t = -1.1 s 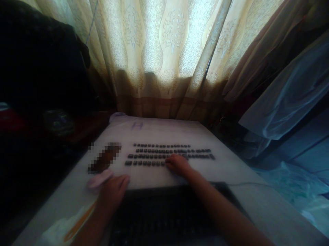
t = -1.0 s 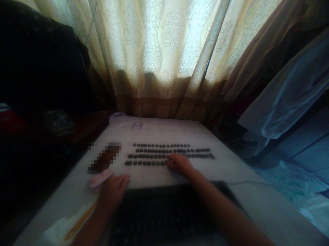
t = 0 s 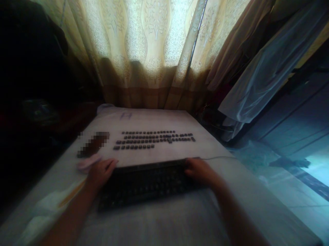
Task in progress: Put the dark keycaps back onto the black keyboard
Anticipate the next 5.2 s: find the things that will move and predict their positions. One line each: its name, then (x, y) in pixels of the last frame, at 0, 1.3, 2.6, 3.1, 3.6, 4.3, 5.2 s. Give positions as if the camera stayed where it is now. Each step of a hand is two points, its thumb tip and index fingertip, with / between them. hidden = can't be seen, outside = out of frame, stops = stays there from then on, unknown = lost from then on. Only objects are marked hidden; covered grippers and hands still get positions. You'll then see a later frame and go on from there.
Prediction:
wire keycap puller with black handle: hidden (169, 161) hidden (174, 162) (178, 160) hidden hidden
dark keycap: hidden hidden hidden (160, 175) (164, 168) hidden hidden
left hand: (115, 162)/(117, 163) (112, 167)/(115, 165) (113, 168)/(116, 165) (115, 167)/(116, 165) (114, 168)/(115, 163) (115, 167)/(116, 164) (112, 169)/(115, 164)
right hand: (189, 171)/(185, 168) (163, 168)/(162, 170) (162, 175)/(160, 178) (165, 169)/(164, 174) (170, 164)/(169, 168) (195, 172)/(200, 179) (169, 172)/(166, 172)

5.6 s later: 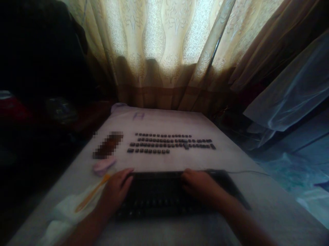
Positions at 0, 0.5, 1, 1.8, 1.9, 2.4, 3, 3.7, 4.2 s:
left hand: (130, 177)/(133, 171) (128, 178)/(133, 171) (123, 176)/(132, 171) stops
right hand: (186, 184)/(184, 184) (179, 158)/(176, 157) (173, 152)/(172, 152) (182, 152)/(179, 151) (190, 156)/(188, 157) (213, 182)/(211, 177) (211, 168)/(207, 170) (201, 163)/(196, 164) (177, 152)/(174, 147)

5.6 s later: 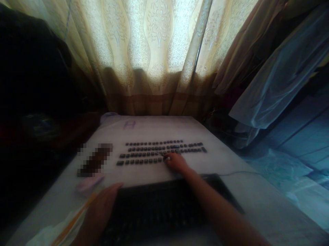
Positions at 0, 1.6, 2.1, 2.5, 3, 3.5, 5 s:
wire keycap puller with black handle: hidden (189, 184) hidden hidden hidden (190, 197) (188, 207)
right hand: (166, 161)/(164, 157) (184, 195)/(182, 192) (183, 203)/(177, 207) (181, 210)/(179, 212) (179, 208)/(177, 210) (181, 200)/(178, 208) (182, 211)/(178, 215)

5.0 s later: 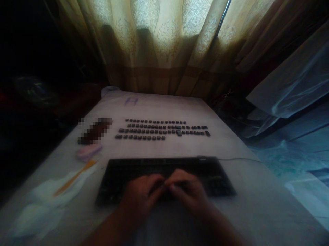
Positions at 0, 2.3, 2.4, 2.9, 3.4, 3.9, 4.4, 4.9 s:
wire keycap puller with black handle: (177, 182) (168, 168) (169, 169) (166, 175) stops
left hand: (163, 188)/(165, 184) (187, 238)/(189, 231) (184, 227)/(189, 217) (171, 192)/(174, 186) (171, 187)/(172, 182) (169, 185)/(171, 180) (168, 184)/(168, 182) (170, 186)/(171, 183)
right hand: (171, 185)/(166, 187) (168, 165)/(163, 159) (171, 169)/(166, 163) (175, 189)/(165, 182) (173, 187)/(167, 180) (173, 182)/(168, 177) (170, 187)/(166, 177) (170, 186)/(168, 182)

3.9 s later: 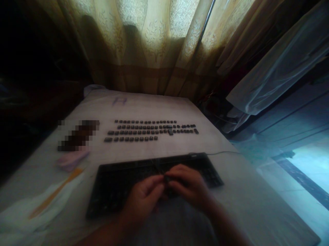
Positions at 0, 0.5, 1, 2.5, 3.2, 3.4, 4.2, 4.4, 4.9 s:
wire keycap puller with black handle: (163, 174) (163, 174) (165, 174) hidden hidden hidden hidden hidden (191, 151)
dark keycap: (167, 179) (165, 179) (165, 181) (161, 141) (159, 138) stops
left hand: (167, 185)/(167, 179) (166, 183)/(164, 182) (169, 186)/(168, 182) (138, 160)/(142, 159) (119, 147)/(122, 147) (119, 147)/(122, 147) (119, 152)/(122, 152) (112, 157)/(116, 155) (108, 168)/(111, 162)
right hand: (170, 181)/(165, 177) (168, 186)/(164, 177) (168, 185)/(166, 182) (163, 143)/(161, 142) (161, 139)/(159, 137) (162, 139)/(159, 136) (163, 173)/(163, 167) (165, 172)/(161, 167) (182, 157)/(180, 157)

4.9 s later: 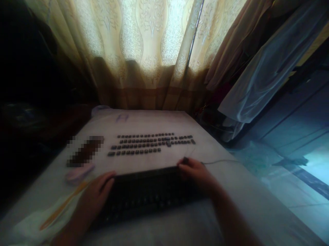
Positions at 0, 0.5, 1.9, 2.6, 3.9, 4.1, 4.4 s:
wire keycap puller with black handle: (186, 161) (184, 171) (184, 174) (151, 197) (152, 189) (144, 192) hidden
left hand: (111, 180)/(114, 175) (110, 177)/(112, 174) (111, 180)/(113, 177) (144, 214)/(145, 198) (136, 201)/(140, 192) (137, 203)/(142, 196) (137, 209)/(140, 203)
right hand: (178, 166)/(177, 167) (176, 174)/(174, 175) (174, 180)/(173, 183) (157, 205)/(149, 208) (159, 194)/(151, 193) (151, 198)/(142, 191) (140, 205)/(132, 199)

